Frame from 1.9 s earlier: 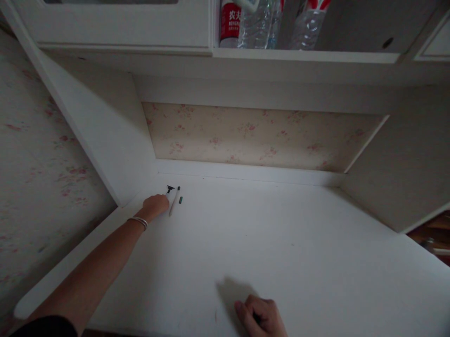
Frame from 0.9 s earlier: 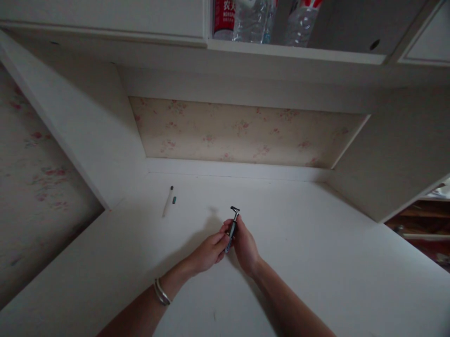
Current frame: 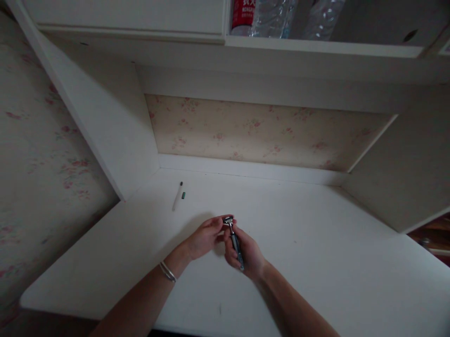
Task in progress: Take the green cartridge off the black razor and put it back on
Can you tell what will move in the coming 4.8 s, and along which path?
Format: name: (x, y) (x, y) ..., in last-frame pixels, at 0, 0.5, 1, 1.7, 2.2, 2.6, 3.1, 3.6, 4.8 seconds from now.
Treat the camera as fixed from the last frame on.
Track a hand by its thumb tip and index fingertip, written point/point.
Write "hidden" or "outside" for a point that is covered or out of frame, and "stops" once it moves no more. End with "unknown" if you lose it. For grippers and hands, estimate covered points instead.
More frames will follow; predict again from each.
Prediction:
black razor handle: (236, 246) (236, 243) (236, 240) (238, 237) (242, 222) (241, 220) (242, 220) (237, 217) (232, 217)
green razor cartridge: (228, 218) (226, 220) (225, 218) (223, 216) (225, 216) (225, 216) (224, 216) (220, 214) (228, 227)
left hand: (223, 220)/(233, 219) (222, 225)/(228, 217) (220, 220)/(225, 213) (221, 220)/(225, 213) (226, 221)/(226, 214) (227, 222)/(227, 214) (227, 220)/(226, 214) (225, 221)/(217, 209) (228, 231)/(234, 225)
right hand: (232, 224)/(225, 239) (233, 224)/(230, 240) (234, 223)/(232, 239) (239, 220)/(230, 229) (238, 221)/(240, 219) (242, 226)/(240, 220) (242, 221)/(238, 218) (236, 220)/(232, 216) (233, 226)/(231, 231)

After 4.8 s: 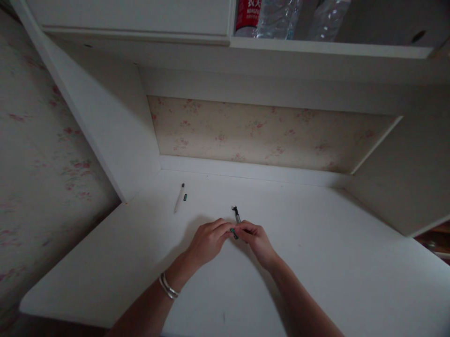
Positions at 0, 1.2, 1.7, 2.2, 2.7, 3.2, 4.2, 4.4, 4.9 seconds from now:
green razor cartridge: (232, 230) (223, 214) stops
white toothbrush with dark bristles: (179, 198) (179, 198) (179, 198) (179, 198) (181, 201) (196, 208) (238, 227) (239, 228) (234, 230)
left hand: (232, 234)/(237, 228) (215, 218)/(219, 215) (217, 218)/(219, 215) (214, 217)/(216, 213) (215, 217)/(217, 214) stops

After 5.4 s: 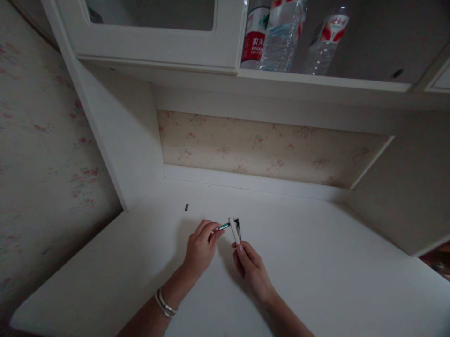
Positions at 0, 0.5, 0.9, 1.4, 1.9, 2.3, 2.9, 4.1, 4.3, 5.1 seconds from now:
white toothbrush with dark bristles: (237, 243) (236, 244) (238, 245) (234, 248) (233, 250) (234, 250) (236, 247) (231, 252) (237, 247) (233, 249)
right hand: (238, 247)/(231, 251) (238, 247)/(230, 251) (239, 247)/(231, 251) (238, 247)/(229, 255) (238, 247)/(231, 262) (238, 246)/(231, 260) (238, 244)/(232, 259) (236, 249)/(228, 265) (239, 248)/(231, 263) (238, 247)/(231, 261)

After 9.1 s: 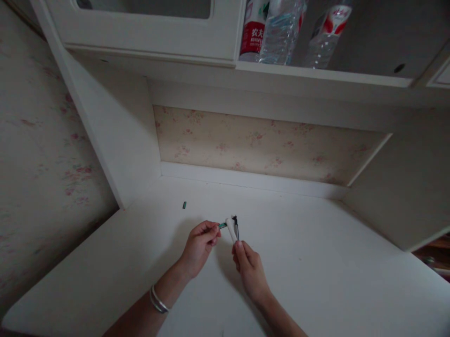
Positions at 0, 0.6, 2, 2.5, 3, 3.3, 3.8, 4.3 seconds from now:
green razor cartridge: (223, 225) (223, 225) (225, 226) (231, 231) (236, 239) (239, 245) (275, 230) (316, 238)
white toothbrush with dark bristles: (236, 242) (233, 245) (274, 229) (301, 238) (311, 243) stops
left hand: (219, 229)/(219, 229) (220, 228)/(219, 228) (221, 229)/(220, 229) (225, 233)/(225, 233) (231, 239)/(230, 242) (235, 244)/(234, 247) (237, 244)/(238, 247) (239, 246)/(238, 248)
right hand: (237, 244)/(233, 259) (236, 245)/(232, 260) (274, 229)/(271, 233) (299, 237)/(301, 241) (249, 250)/(246, 234) (245, 251)/(239, 244) (283, 235)/(278, 233) (321, 240)/(318, 241)

